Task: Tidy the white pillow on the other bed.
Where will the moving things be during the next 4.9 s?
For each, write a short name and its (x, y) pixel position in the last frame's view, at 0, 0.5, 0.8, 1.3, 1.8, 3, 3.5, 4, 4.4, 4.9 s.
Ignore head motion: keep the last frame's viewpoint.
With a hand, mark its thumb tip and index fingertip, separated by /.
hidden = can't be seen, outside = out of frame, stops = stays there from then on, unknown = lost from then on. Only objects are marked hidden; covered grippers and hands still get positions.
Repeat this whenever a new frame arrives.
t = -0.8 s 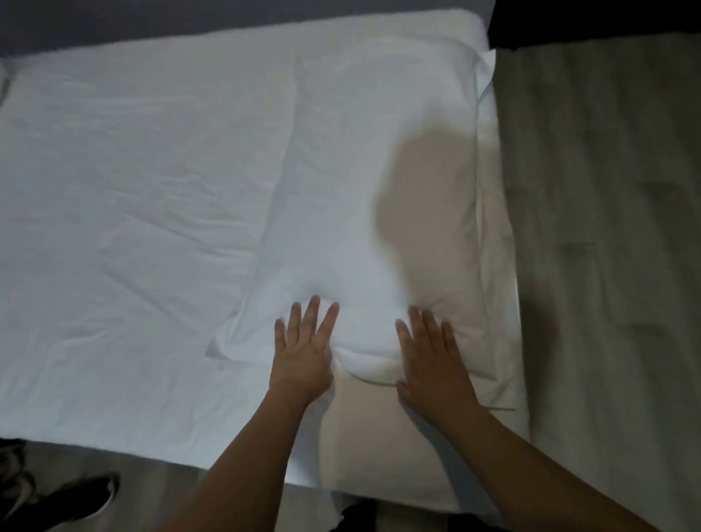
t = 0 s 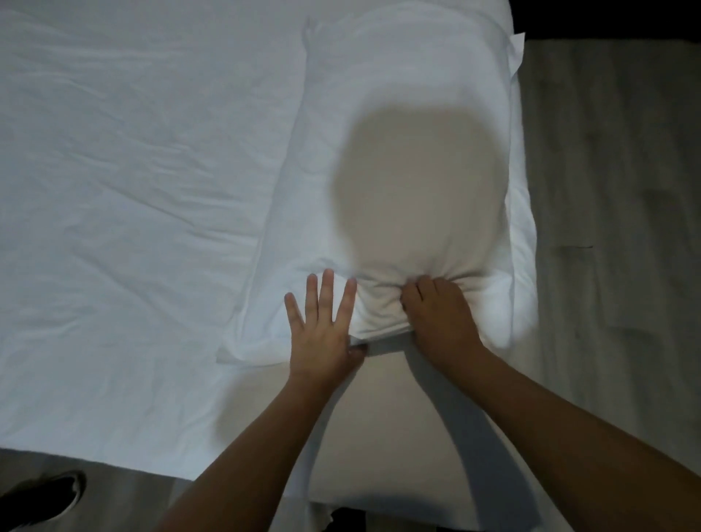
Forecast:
white pillow: (396, 179) (394, 163) (402, 124) (500, 62) hidden hidden hidden outside outside outside
left hand: (363, 347)/(346, 281) (334, 269)/(346, 236) (328, 258)/(356, 202) unknown
right hand: (423, 313)/(413, 298) (414, 278)/(410, 229) (464, 260)/(443, 196) unknown

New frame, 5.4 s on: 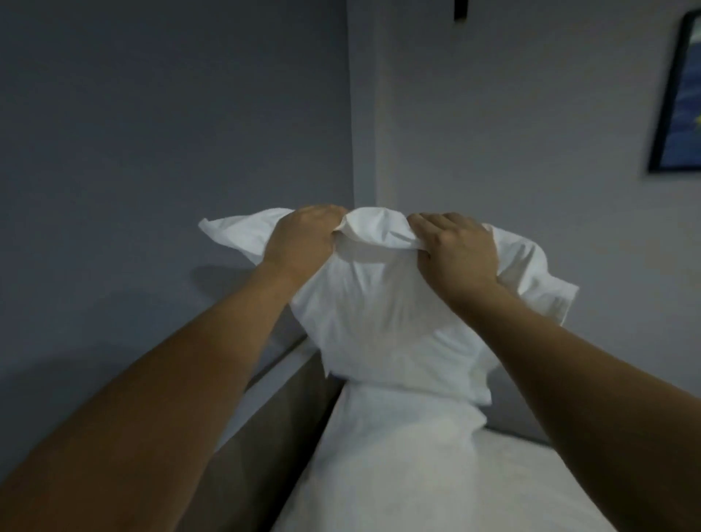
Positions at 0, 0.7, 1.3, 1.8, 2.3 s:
white pillow: (394, 298) (360, 474) (368, 493) (362, 493) (362, 504)
left hand: (325, 232)/(338, 214) outside outside outside outside
right hand: (431, 245)/(416, 221) outside outside outside outside

